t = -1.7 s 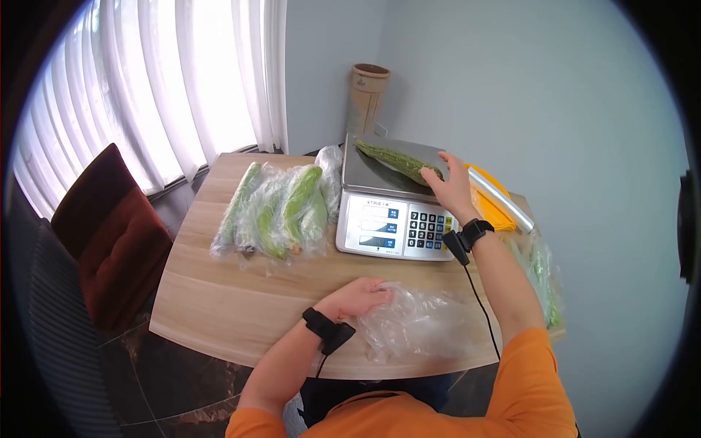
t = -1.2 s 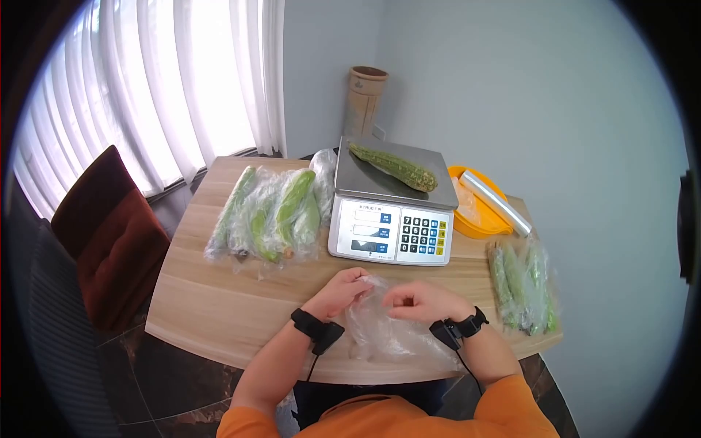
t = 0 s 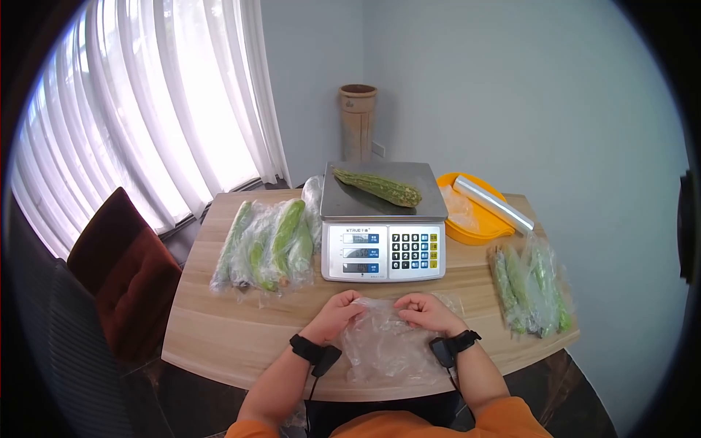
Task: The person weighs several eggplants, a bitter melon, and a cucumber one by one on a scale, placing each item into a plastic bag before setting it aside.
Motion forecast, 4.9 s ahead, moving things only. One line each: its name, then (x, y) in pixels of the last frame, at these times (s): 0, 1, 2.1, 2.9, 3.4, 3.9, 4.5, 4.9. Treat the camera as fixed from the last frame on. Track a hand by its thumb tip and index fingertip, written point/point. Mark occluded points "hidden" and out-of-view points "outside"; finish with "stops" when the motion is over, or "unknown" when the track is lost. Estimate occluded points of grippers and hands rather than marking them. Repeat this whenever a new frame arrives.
dark green bumpy gourd: (379, 187) (379, 187) (379, 187) (374, 185) (396, 206) (470, 298) (472, 323) (468, 315)
clear plastic bag: (390, 337) (392, 339) (398, 340) (397, 340) (398, 340) (358, 305) (356, 308) (367, 303)
left hand: (365, 304)/(365, 305) (365, 304)/(365, 306) (369, 309)/(365, 307) (367, 306)/(366, 309) (364, 303)/(363, 306) (297, 268)/(313, 271) (296, 271)/(304, 276) (302, 273)/(309, 275)
right hand: (401, 315)/(395, 309) (401, 316)/(395, 309) (410, 265)/(409, 255) (393, 201)/(395, 179) (413, 231)/(418, 208) (492, 319)/(487, 302) (493, 337)/(488, 323) (491, 328)/(482, 312)

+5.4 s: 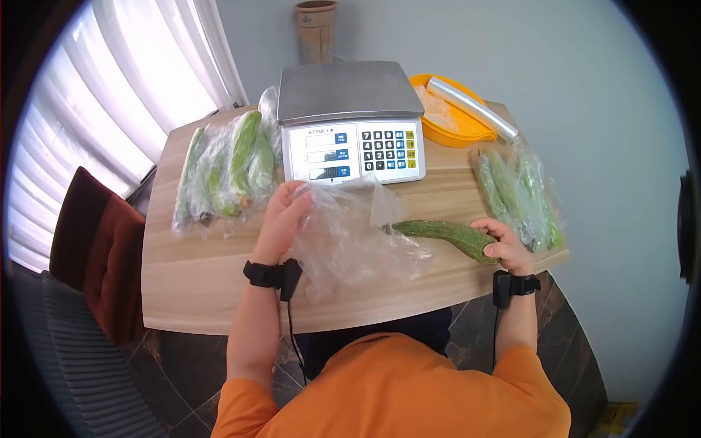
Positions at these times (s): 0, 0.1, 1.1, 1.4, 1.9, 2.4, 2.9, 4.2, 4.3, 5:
dark green bumpy gourd: (451, 232) (452, 234) (439, 248) (416, 238) (410, 226) (455, 213) (458, 203) (451, 215) stops
clear plastic bag: (353, 239) (351, 236) (379, 244) (385, 243) (425, 237) (456, 245) (453, 261) (455, 233) (452, 232) (480, 248)
left hand: (304, 194)/(306, 185) (290, 190)/(282, 180) (445, 283)/(438, 285) (481, 309)/(474, 307) (490, 324)/(482, 322) (409, 267)/(409, 272) (413, 277)/(410, 287) (423, 278)/(424, 281) (424, 274)/(425, 280) (411, 281)/(410, 278)
right hand: (484, 251)/(472, 228) (483, 255)/(473, 231) (465, 267)/(457, 243) (442, 241)/(423, 236) (422, 249)/(406, 242) (448, 235)/(435, 208) (453, 221)/(436, 207) (440, 238)/(435, 220) (438, 237)/(427, 225) (428, 238)/(437, 197)

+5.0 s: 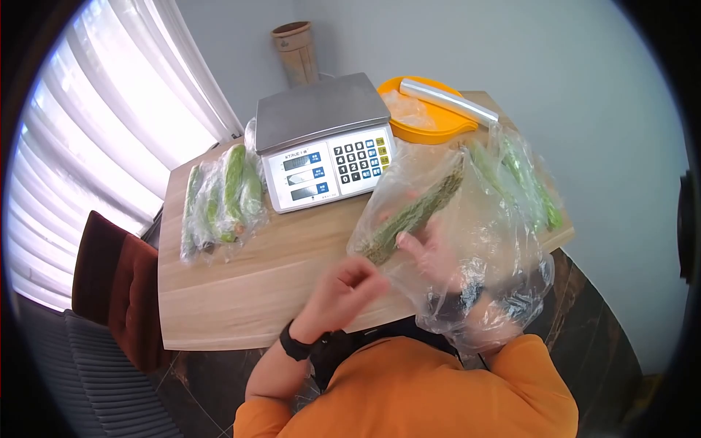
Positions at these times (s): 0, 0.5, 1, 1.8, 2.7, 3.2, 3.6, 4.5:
dark green bumpy gourd: (414, 216) (399, 217) (383, 218) (274, 270) (250, 263) (258, 271) (274, 265) (407, 266)
clear plastic bag: (455, 241) (465, 287) (437, 274) (358, 276) (327, 274) (337, 272) (345, 274) (408, 266)
left hand: (381, 282)/(380, 280) (416, 246)/(415, 253) (370, 231)/(366, 204) (284, 292)/(279, 277) (256, 289)/(238, 275) (257, 289)/(250, 280) (288, 293)/(267, 275) (408, 269)/(397, 259)
right hand: (397, 239)/(403, 197) (379, 251)/(378, 214) (380, 242)/(379, 209) (414, 264)/(398, 264) (408, 291)/(397, 281) (410, 271)/(413, 256) (394, 302)/(383, 272) (420, 281)/(420, 250)

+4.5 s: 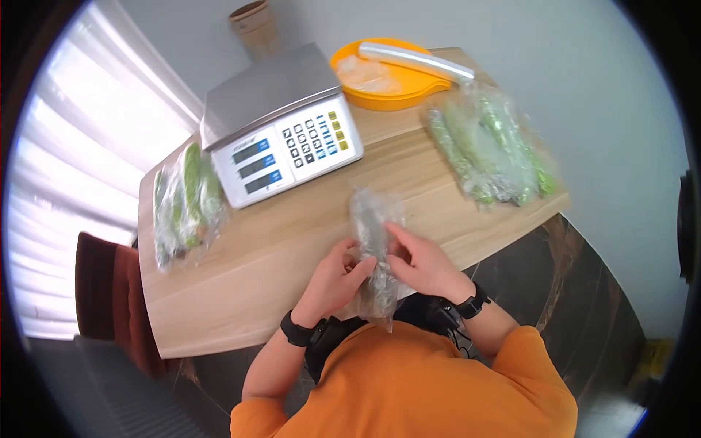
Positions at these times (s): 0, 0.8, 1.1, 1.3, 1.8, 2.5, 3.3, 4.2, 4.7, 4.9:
dark green bumpy gourd: (376, 252) (517, 98) (489, 134) (494, 144) stops
clear plastic bag: (377, 252) (511, 96) (488, 131) (494, 141) stops
curved light green eggplant: (193, 186) (193, 186) (193, 186) (193, 186) (193, 186) (188, 180) (173, 200) (272, 265) (258, 268) (265, 262)
clear plastic bag: (195, 195) (195, 195) (195, 195) (195, 195) (195, 195) (185, 188) (169, 202) (289, 228) (300, 243) (321, 251)
left hand: (372, 260)/(362, 246) (368, 217)/(378, 226) (371, 224)/(377, 229) (373, 226)/(378, 232) (283, 232)/(286, 235) (196, 212)/(190, 208) (168, 216)/(172, 203) (248, 248)/(273, 239) (260, 264)/(264, 252) (268, 273)/(275, 245)
right hand: (387, 271)/(387, 234) (527, 131)/(541, 95) (495, 152)/(496, 129) (502, 152)/(511, 127) (375, 202)/(369, 200) (386, 197)/(378, 191) (368, 219)/(352, 212) (331, 205)/(328, 196) (364, 211)/(365, 192) (349, 216)/(349, 196)

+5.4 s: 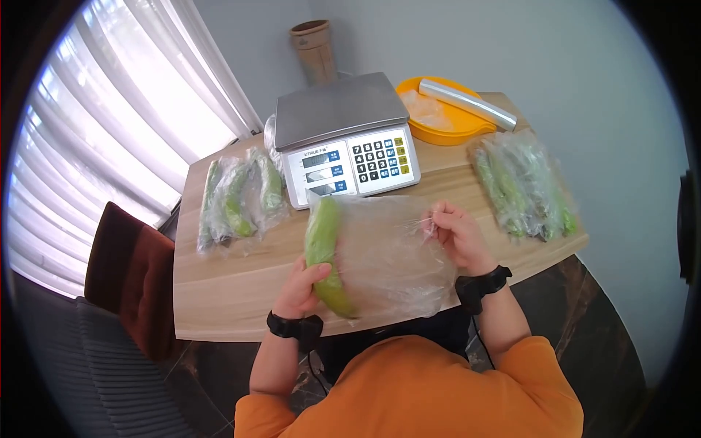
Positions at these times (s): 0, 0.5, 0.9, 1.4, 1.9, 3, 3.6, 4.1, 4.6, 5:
curved light green eggplant: (321, 257) (335, 252) (349, 249) (365, 246) (375, 243) (377, 248) (475, 193) (406, 105) (329, 90) (330, 96)
clear plastic bag: (381, 258) (385, 260) (392, 260) (402, 265) (411, 265) (366, 239) (351, 222) (363, 242) (336, 257) (335, 256)
left hand: (328, 267)/(335, 242) (329, 250)/(346, 243) (339, 244)/(356, 237) (353, 249)/(369, 242) (380, 220)/(381, 206) (300, 189)/(308, 193) (274, 199)/(278, 198) (335, 232)/(335, 238) (325, 243)/(325, 249) (324, 241)/(325, 246)
right hand: (437, 213)/(434, 219) (414, 269)/(389, 258) (401, 267)/(376, 248) (404, 227)/(385, 217) (399, 220)/(389, 212) (418, 258)/(412, 233) (514, 226)/(503, 216) (462, 129)/(452, 125) (357, 74)/(366, 80) (367, 92)/(375, 87)

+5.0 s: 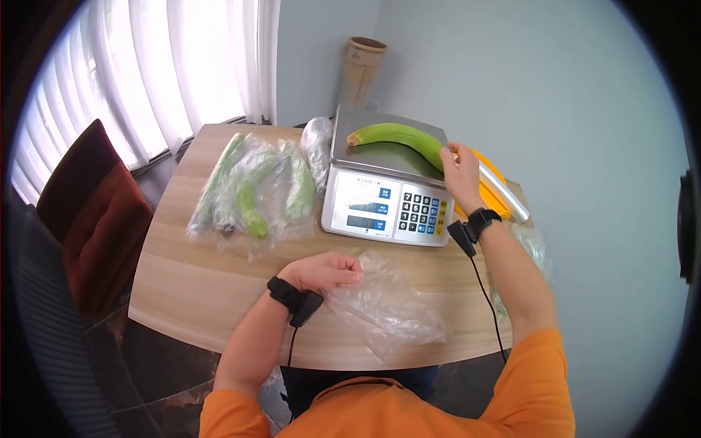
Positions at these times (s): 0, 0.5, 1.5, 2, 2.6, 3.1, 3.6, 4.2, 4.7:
curved light green eggplant: (403, 134) (406, 135) (406, 135) (406, 135) (395, 136) (472, 264) (473, 297) (451, 305) (433, 289)
clear plastic bag: (383, 302) (374, 302) (377, 299) (370, 309) (368, 307) (374, 301) (377, 289) (419, 303) (442, 309)
left hand: (359, 278)/(355, 283) (356, 257)/(354, 264) (351, 241)/(349, 247) (348, 247)/(346, 249) (348, 247)/(344, 249) (334, 230)/(328, 223) (412, 328)/(393, 325) (454, 336)/(450, 335) (498, 361)/(492, 359)
right hand: (445, 151)/(450, 148) (393, 303)/(387, 285) (400, 294)/(396, 285) (443, 184)/(442, 170) (419, 155)/(422, 137) (481, 284)/(485, 264) (481, 313)/(484, 293) (460, 322)/(460, 300) (440, 310)/(438, 280)

